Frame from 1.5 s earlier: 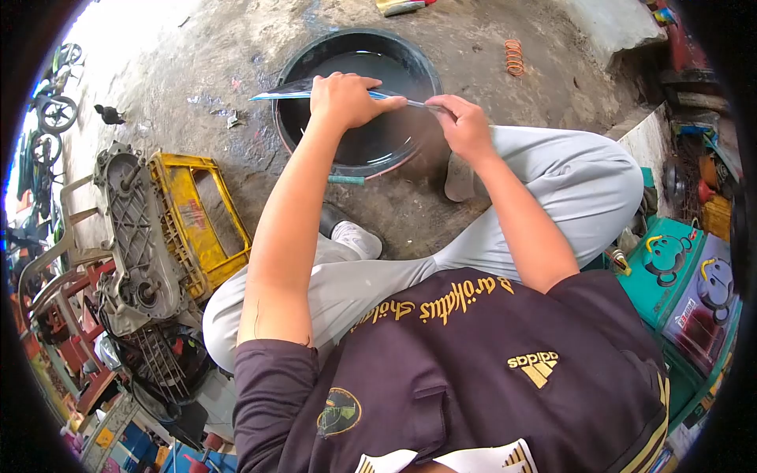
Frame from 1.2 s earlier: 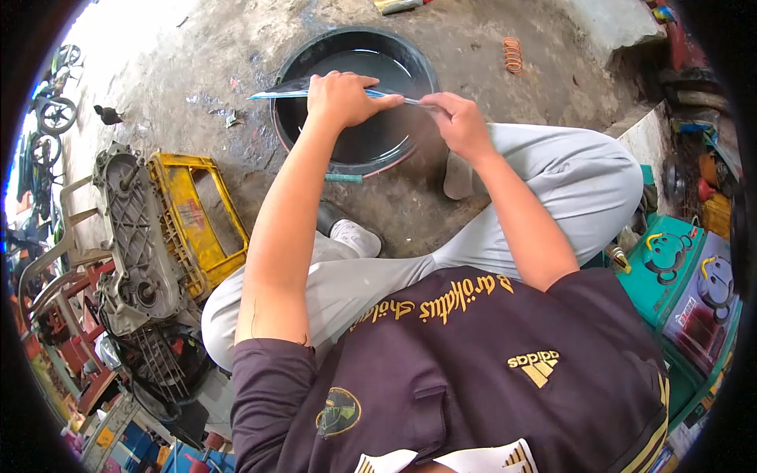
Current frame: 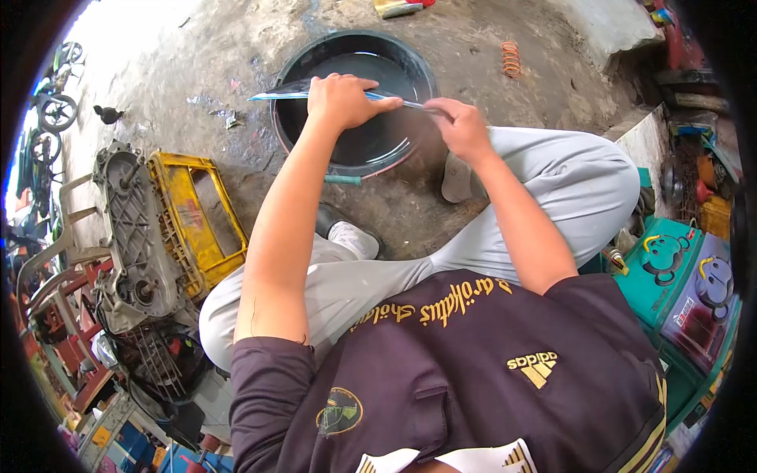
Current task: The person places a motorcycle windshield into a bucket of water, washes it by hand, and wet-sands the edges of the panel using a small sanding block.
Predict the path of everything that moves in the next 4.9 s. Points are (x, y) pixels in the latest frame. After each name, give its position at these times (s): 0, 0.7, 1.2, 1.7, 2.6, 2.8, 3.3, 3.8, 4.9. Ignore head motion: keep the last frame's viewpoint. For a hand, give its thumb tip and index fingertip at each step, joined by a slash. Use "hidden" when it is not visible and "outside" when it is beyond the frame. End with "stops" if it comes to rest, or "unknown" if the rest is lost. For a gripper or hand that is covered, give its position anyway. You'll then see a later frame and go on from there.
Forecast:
small dark gray sanding block: (436, 112) (438, 110) (437, 107) (443, 107) (448, 106) (446, 105) (442, 101) stops
right hand: (436, 114)/(428, 106) (437, 113)/(429, 105) (432, 111)/(427, 105) (437, 114)/(432, 109) (438, 111)/(435, 109) (437, 111)/(435, 110) (434, 105)/(432, 107) (433, 104)/(434, 105) (432, 98)/(432, 98)

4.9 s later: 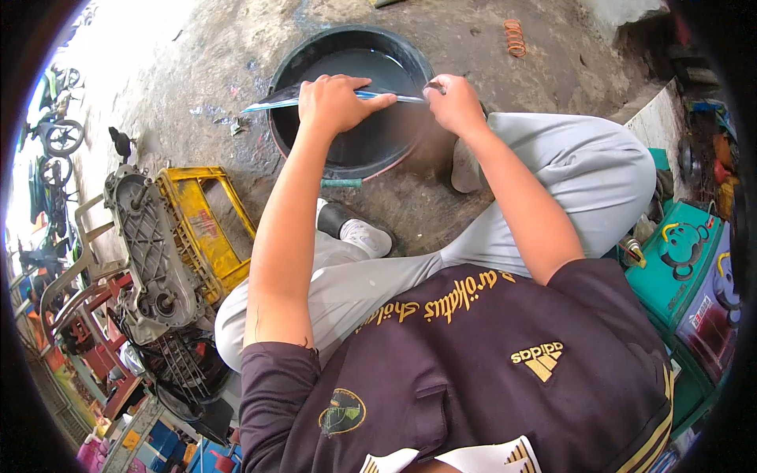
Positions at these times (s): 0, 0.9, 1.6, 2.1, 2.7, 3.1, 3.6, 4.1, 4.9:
small dark gray sanding block: (434, 88) (436, 93) (443, 97) (443, 103) (434, 105) (439, 104) stops
right hand: (427, 91)/(428, 90) (428, 94)/(429, 98) (435, 98)/(436, 97) (433, 104)/(433, 106) (428, 101)/(430, 100) (430, 100)/(437, 102) stops

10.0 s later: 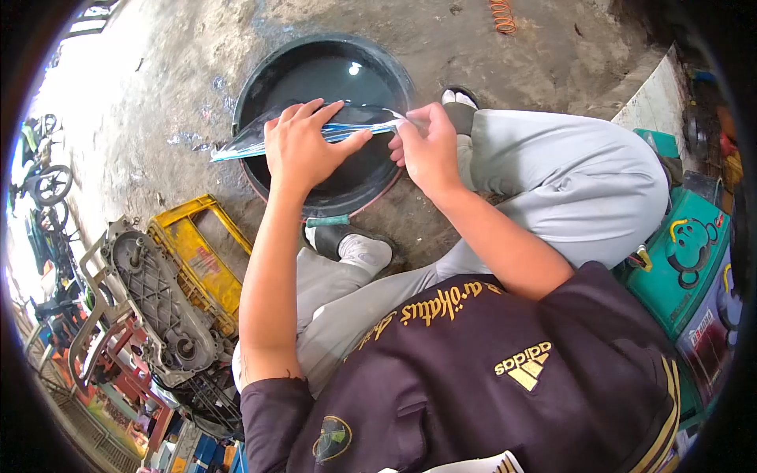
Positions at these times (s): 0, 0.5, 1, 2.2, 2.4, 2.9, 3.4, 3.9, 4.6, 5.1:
small dark gray sanding block: (413, 124) (464, 102) (475, 124) (537, 126) (538, 125) (533, 126) (524, 122) (521, 119) (425, 132) (416, 136)
left hand: (364, 135)/(339, 104) (362, 133)/(329, 95) (351, 149)/(338, 153) (407, 111)/(401, 106) (417, 119)/(419, 113) (343, 170)/(337, 166) (412, 137)/(414, 116) (335, 112)/(327, 89) (376, 132)/(365, 113) (369, 138)/(364, 117)
right hand: (402, 123)/(407, 118) (452, 95)/(461, 84) (470, 123)/(459, 108) (533, 125)/(522, 102) (534, 123)/(523, 100) (527, 123)/(518, 100) (519, 121)/(506, 100) (512, 121)/(503, 102) (419, 138)/(420, 132) (410, 138)/(410, 130)

